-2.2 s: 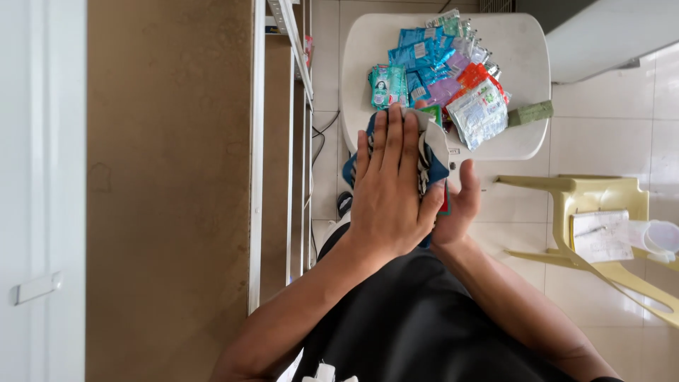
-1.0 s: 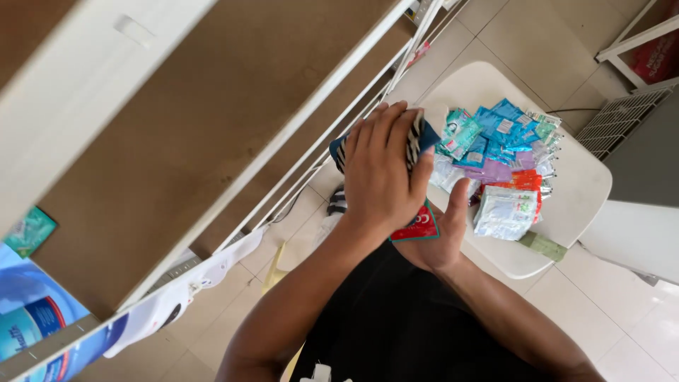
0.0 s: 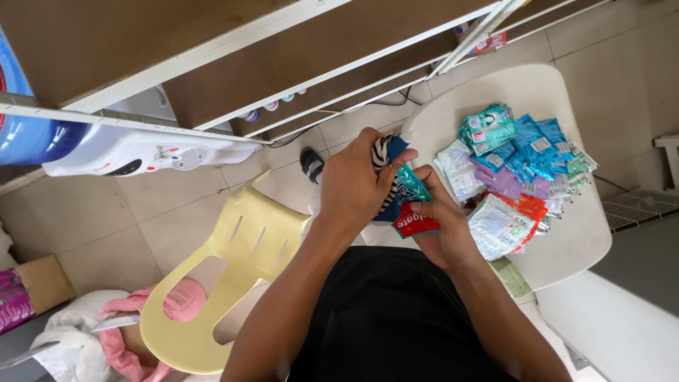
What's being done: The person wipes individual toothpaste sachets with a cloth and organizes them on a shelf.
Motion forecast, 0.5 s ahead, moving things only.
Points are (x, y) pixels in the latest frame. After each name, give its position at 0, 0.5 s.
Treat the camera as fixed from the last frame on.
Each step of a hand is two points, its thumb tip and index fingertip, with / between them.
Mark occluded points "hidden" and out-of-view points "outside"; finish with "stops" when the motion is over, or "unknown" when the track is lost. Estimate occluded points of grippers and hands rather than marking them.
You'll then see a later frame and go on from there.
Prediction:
blue and white striped cloth: (386, 170) (376, 182)
left hand: (412, 155)/(382, 139) (404, 173)/(383, 152)
right hand: (420, 211)/(411, 182) (429, 195)/(413, 178)

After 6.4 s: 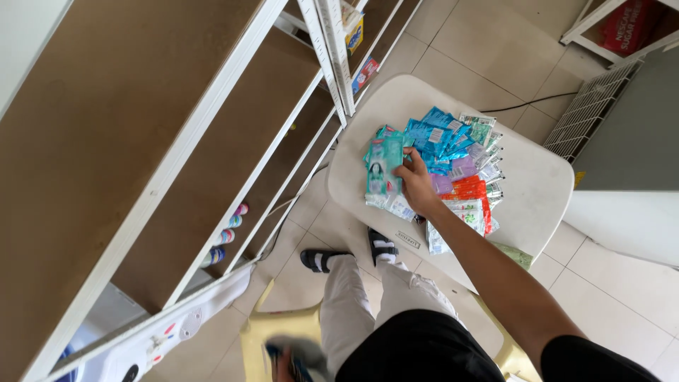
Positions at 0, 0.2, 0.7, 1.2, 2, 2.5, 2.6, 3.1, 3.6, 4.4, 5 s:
blue and white striped cloth: hidden (313, 305) outside outside outside outside outside outside outside outside outside
teal and red Colgate sachet: (384, 168) (370, 224) (311, 288) outside (193, 303) (247, 361) (185, 313) (248, 371) (155, 333) (224, 364) (179, 374)
right hand: (391, 171)/(399, 156) (381, 231)/(368, 197) (384, 314)/(345, 310) (364, 373)/(316, 345) (256, 307)/(235, 306) (238, 317)/(207, 319) (244, 318)/(216, 321) (240, 323)/(203, 332) (206, 344)/(183, 327) (218, 336)/(191, 329) outside/(157, 337)

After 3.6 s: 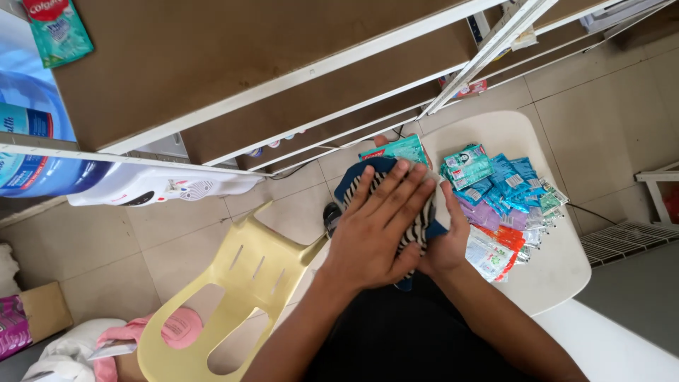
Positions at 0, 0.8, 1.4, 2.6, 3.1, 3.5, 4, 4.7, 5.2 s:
blue and white striped cloth: (390, 204) (377, 201) (386, 203) (385, 209) (381, 201) (384, 202) (365, 203) (363, 198) (382, 217)
teal and red Colgate sachet: (401, 155) (421, 214) (430, 196) (399, 164) (374, 148) (369, 147) (383, 161) (397, 164) (402, 158)
left hand: (418, 236)/(424, 175) (406, 225)/(402, 160) (408, 226)/(399, 164) (398, 241)/(420, 197) (398, 237)/(420, 192) (399, 240)/(424, 197) (389, 239)/(410, 200) (387, 236)/(402, 196) (407, 251)/(414, 202)
right hand: (443, 192)/(414, 168) (442, 194)/(414, 173) (445, 209)/(422, 160) (478, 169)/(393, 168) (461, 168)/(391, 159) (461, 161)/(379, 154) (460, 167)/(378, 166) (478, 160)/(388, 143) (490, 163)/(393, 138)

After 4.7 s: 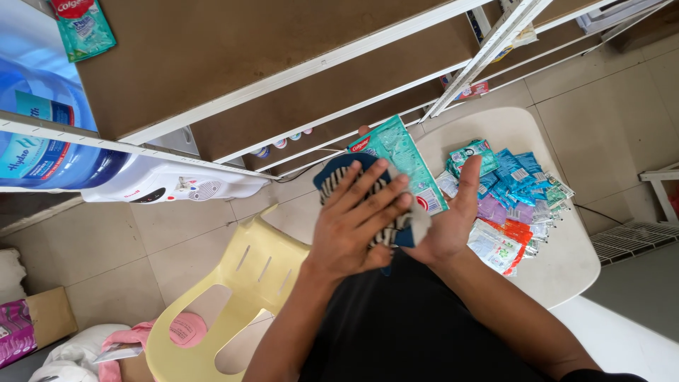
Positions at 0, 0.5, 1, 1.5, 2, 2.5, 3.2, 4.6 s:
blue and white striped cloth: (369, 202) (389, 219) (395, 228) (386, 188) (401, 175) (396, 160) (373, 134) (378, 166)
teal and red Colgate sachet: (403, 164) (408, 158) (404, 163) (403, 122) (417, 169) (433, 220) (397, 214) (414, 217)
left hand: (395, 240)/(409, 198) (415, 253)/(421, 203) (427, 245)/(410, 188) (422, 202)/(398, 136) (440, 189)/(424, 130) (414, 156)/(390, 110) (375, 117)/(358, 122) (372, 158)/(370, 141)
right hand: (486, 159)/(393, 143) (499, 161)/(399, 138) (497, 174)/(400, 130) (473, 179)/(401, 157) (473, 181)/(420, 150) (471, 177)/(389, 153) (420, 215)/(383, 182) (411, 214)/(388, 195)

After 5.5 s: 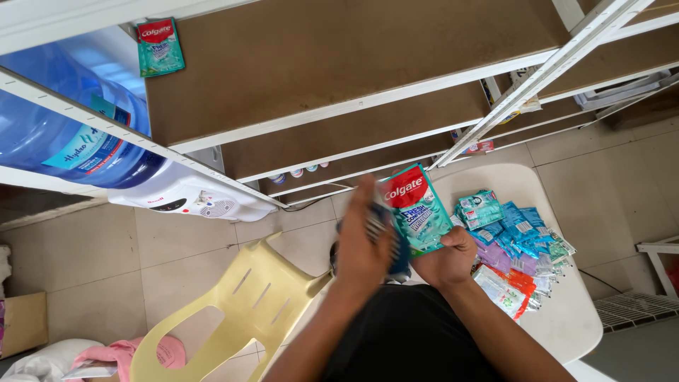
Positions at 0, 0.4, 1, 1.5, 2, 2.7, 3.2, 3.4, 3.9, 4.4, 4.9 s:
blue and white striped cloth: (380, 236) (397, 228) (401, 227) (408, 222) (396, 219) (384, 207) (397, 222) (385, 210) (377, 215) (379, 221) (380, 224)
teal and red Colgate sachet: (417, 210) (420, 192) (432, 211) (436, 207) (405, 183) (429, 240) (393, 178) (386, 168) (375, 173) (386, 180) (398, 188)
left hand: (380, 215)/(358, 181) (418, 237)/(401, 185) (422, 254)/(414, 200) (429, 246)/(416, 194) (426, 254)/(425, 201) (423, 247)/(416, 188) (407, 261)/(431, 217) (404, 255)/(424, 208) (398, 255)/(419, 215) (393, 258)/(414, 220) (394, 266)/(412, 229)
right hand: (445, 240)/(413, 204) (443, 238)/(427, 221) (455, 245)/(429, 212) (462, 239)/(428, 201) (447, 230)/(422, 204) (439, 236)/(407, 200) (465, 192)/(397, 187) (450, 193)/(388, 187) (447, 192)/(371, 197) (445, 187)/(374, 194) (455, 188)/(387, 190)

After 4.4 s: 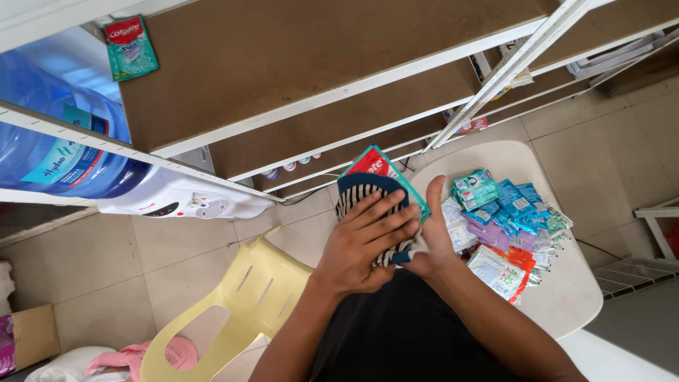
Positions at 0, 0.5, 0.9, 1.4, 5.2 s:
blue and white striped cloth: (378, 218) (378, 220) (386, 235) (392, 192) (369, 248)
teal and red Colgate sachet: (384, 175) (397, 183) (399, 184) hidden (261, 20)
left hand: (392, 254)/(413, 216) (394, 262)/(411, 224) (405, 273)/(419, 233) (439, 201)/(410, 146) (356, 249)/(358, 258)
right hand: (445, 180)/(373, 189) (455, 181)/(386, 185) (462, 188)/(398, 188) (459, 204)/(396, 180) (327, 78)/(327, 28)

